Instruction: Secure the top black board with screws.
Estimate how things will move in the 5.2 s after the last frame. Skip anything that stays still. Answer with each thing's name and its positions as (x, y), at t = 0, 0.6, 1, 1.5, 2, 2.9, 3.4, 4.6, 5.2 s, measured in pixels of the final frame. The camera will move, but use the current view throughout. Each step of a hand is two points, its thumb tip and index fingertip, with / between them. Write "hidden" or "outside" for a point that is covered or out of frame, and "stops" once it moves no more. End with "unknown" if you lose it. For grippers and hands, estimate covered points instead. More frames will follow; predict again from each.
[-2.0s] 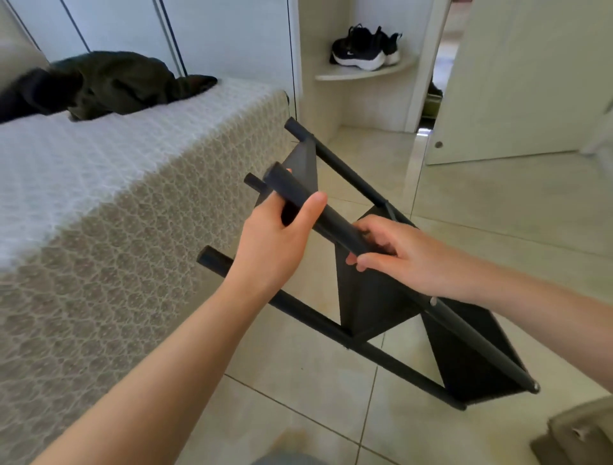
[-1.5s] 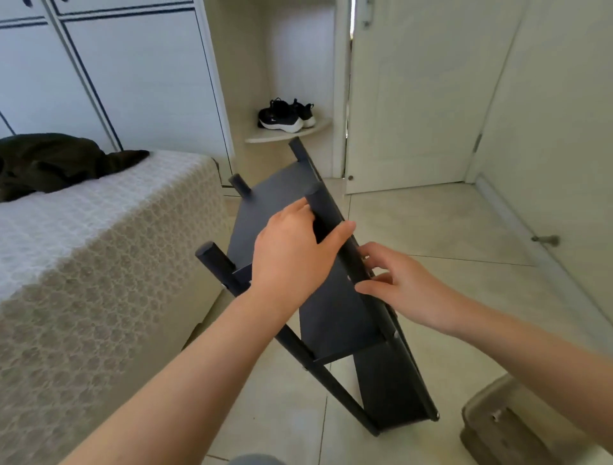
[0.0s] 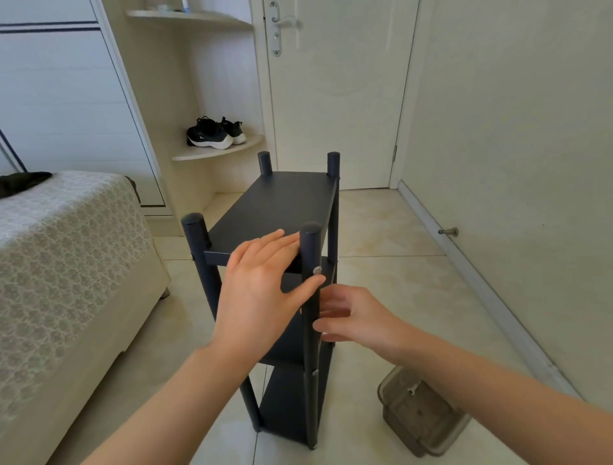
black three-tier shelf: (292, 321) (294, 309) (292, 307) (308, 305) (302, 312) (307, 318) (290, 324) (287, 308) (300, 319)
left hand: (318, 278)/(303, 247) (321, 314)/(314, 293) (331, 306)/(326, 286) (332, 312)/(321, 295) (262, 298)/(253, 278) (266, 289)/(261, 272) (245, 266)/(241, 251) (315, 312)/(305, 283) (325, 317)/(323, 288)
right hand: (312, 324)/(306, 301) (341, 249)/(338, 248) (324, 248)/(321, 253) (363, 280)/(350, 275) (336, 288)/(339, 269) (363, 278)/(356, 252) (343, 259)/(339, 230) (331, 245)/(330, 217) (322, 238)/(324, 201)

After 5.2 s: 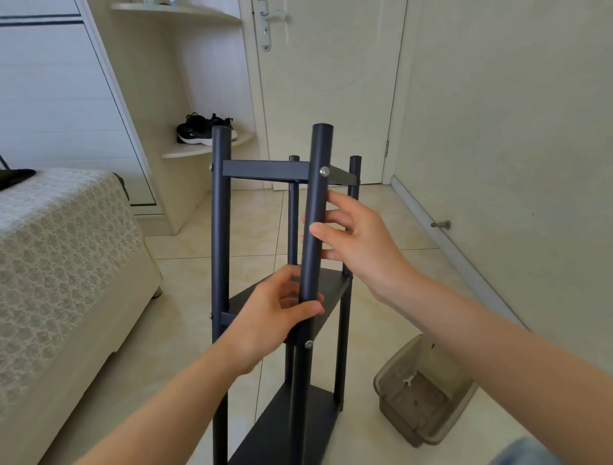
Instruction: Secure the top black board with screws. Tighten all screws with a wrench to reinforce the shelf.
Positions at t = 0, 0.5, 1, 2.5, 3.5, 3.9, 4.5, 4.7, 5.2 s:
black three-tier shelf: (292, 307) (290, 297) (291, 291) (298, 296) (292, 291) (274, 294) (269, 309) (268, 311) (257, 307)
small silver wrench: (411, 379) (411, 379) hidden hidden hidden (361, 347) (309, 238) (288, 233) (253, 201)
translucent brown plastic bin: (425, 391) (425, 391) (425, 391) (387, 416) (390, 411) (375, 392) stops
left hand: (318, 304)/(316, 276) (305, 288)/(300, 263) (304, 277)/(298, 256) (320, 282)/(311, 261) (309, 283)/(302, 258) (289, 260)/(287, 248) (265, 239)/(272, 238) (260, 243)/(273, 246) (231, 236)/(251, 245)
right hand: (313, 224)/(314, 187) (357, 273)/(357, 260) (398, 391)/(395, 393) (357, 420)/(347, 411) (386, 406)/(383, 410) (364, 347)/(368, 353) (320, 253)/(301, 250) (301, 248)/(282, 243) (265, 214)/(253, 218)

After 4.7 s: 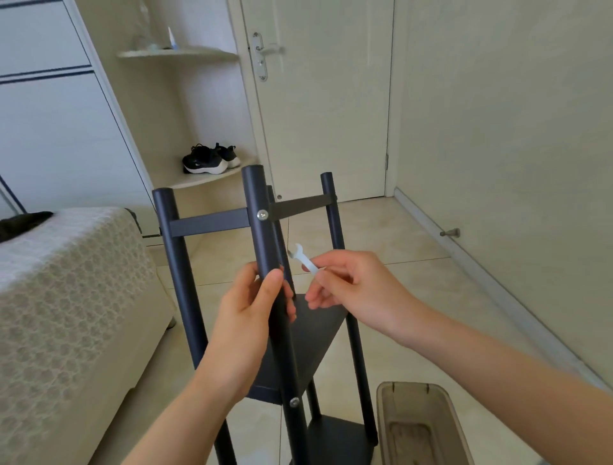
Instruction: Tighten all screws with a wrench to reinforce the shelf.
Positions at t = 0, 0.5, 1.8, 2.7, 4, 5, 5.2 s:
black three-tier shelf: (292, 340) (281, 337) (263, 337) (256, 340) (263, 342) stops
small silver wrench: (306, 260) (270, 233) (246, 239) (229, 239) (237, 235) (229, 236) (240, 235)
left hand: (280, 272)/(292, 273) (251, 266)/(270, 274) (220, 275)/(238, 278) (216, 277)/(234, 279) (221, 281)/(234, 286) (218, 283)/(233, 282) (222, 283)/(235, 288)
right hand: (319, 272)/(299, 268) (281, 241)/(269, 246) (250, 246)/(239, 257) (224, 239)/(218, 254) (236, 240)/(237, 266) (230, 238)/(230, 263) (241, 242)/(237, 257)

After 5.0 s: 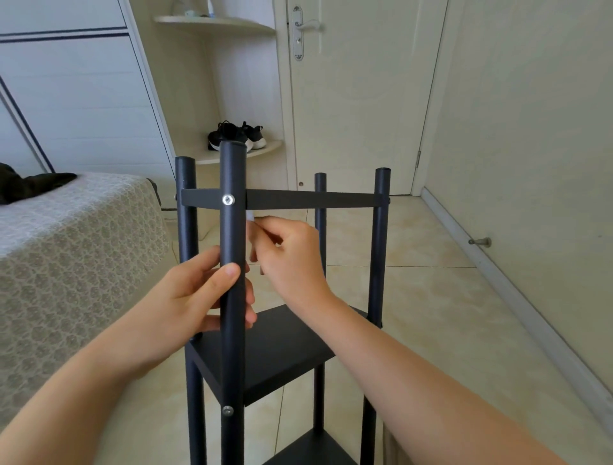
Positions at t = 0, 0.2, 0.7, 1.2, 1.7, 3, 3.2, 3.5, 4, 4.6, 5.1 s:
black three-tier shelf: (278, 347) (282, 347) (286, 346) (277, 342) (281, 344) (256, 335) (256, 337) (257, 337) (257, 348) (228, 354) (256, 352)
small silver wrench: (251, 219) (263, 219) (267, 218) (259, 217) (284, 232) (344, 247) (341, 242) (330, 238) (301, 243) (217, 218) (232, 209)
left hand: (235, 271)/(251, 271) (240, 272)/(252, 278) (247, 270)/(255, 278) (242, 269)/(253, 277) (244, 265)/(260, 266) (161, 264)/(162, 244) (158, 268)/(160, 252) (153, 268)/(155, 256) (158, 278)/(137, 252) (281, 311)/(271, 292) (277, 285)/(285, 280)
right hand: (252, 221)/(250, 249) (264, 227)/(258, 243) (265, 225)/(264, 250) (253, 220)/(251, 242) (281, 246)/(276, 256) (339, 260)/(334, 262) (336, 259)/(328, 258) (330, 257)/(322, 255) (301, 264)/(294, 261) (217, 237)/(213, 234) (237, 218)/(234, 225)

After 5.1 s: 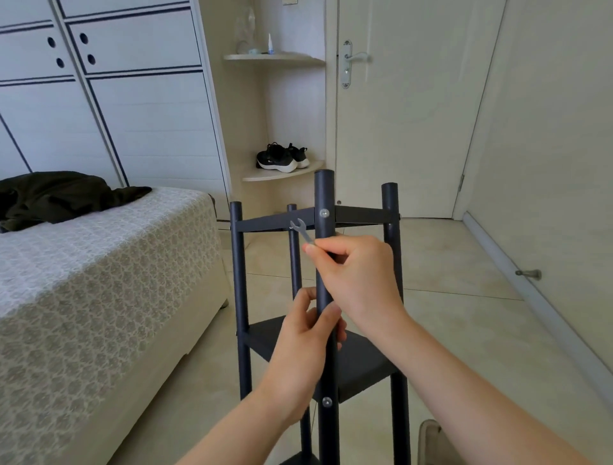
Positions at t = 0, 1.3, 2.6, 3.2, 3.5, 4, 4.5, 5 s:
small silver wrench: (304, 233) (315, 235) (309, 230) (324, 233) (319, 233) (307, 230) (316, 233) (315, 231)
left hand: (336, 300)/(343, 297) (291, 295)/(296, 294) (293, 298)/(292, 299) (301, 299)/(301, 299) stops
right hand: (308, 241)/(304, 246) (319, 246)/(308, 256) (307, 236)/(296, 242) (324, 243)/(311, 252) (316, 241)/(313, 265) (303, 238)/(293, 246) (316, 242)/(312, 260) (311, 235)/(318, 265)

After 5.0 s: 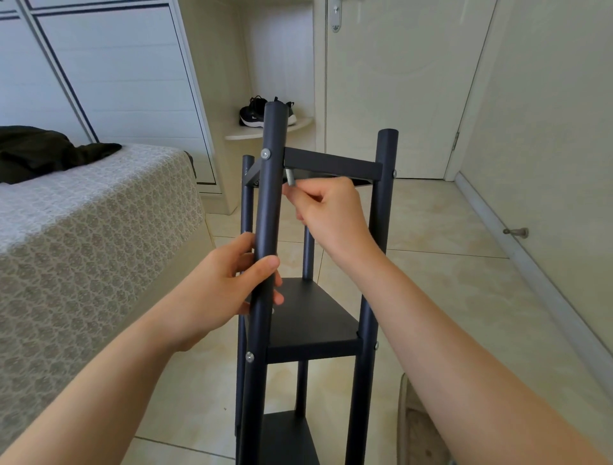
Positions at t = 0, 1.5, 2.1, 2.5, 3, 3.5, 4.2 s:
black three-tier shelf: (302, 318) (312, 324) (328, 318) (318, 321) (312, 322) (303, 321) (290, 319)
small silver wrench: (290, 178) (384, 216) (381, 193) (362, 197) (328, 201) (325, 201) (283, 191)
left hand: (274, 255)/(275, 258) (296, 275)/(288, 253) (281, 263)/(280, 240) (263, 252)/(256, 217) (324, 254)/(328, 249) (296, 246)/(304, 243) (264, 241)/(277, 252)
right hand: (287, 184)/(293, 215) (376, 230)/(366, 235) (374, 211)/(366, 211) (364, 214)/(351, 217) (329, 214)/(317, 215) (322, 216)/(310, 226) (279, 201)/(272, 221)

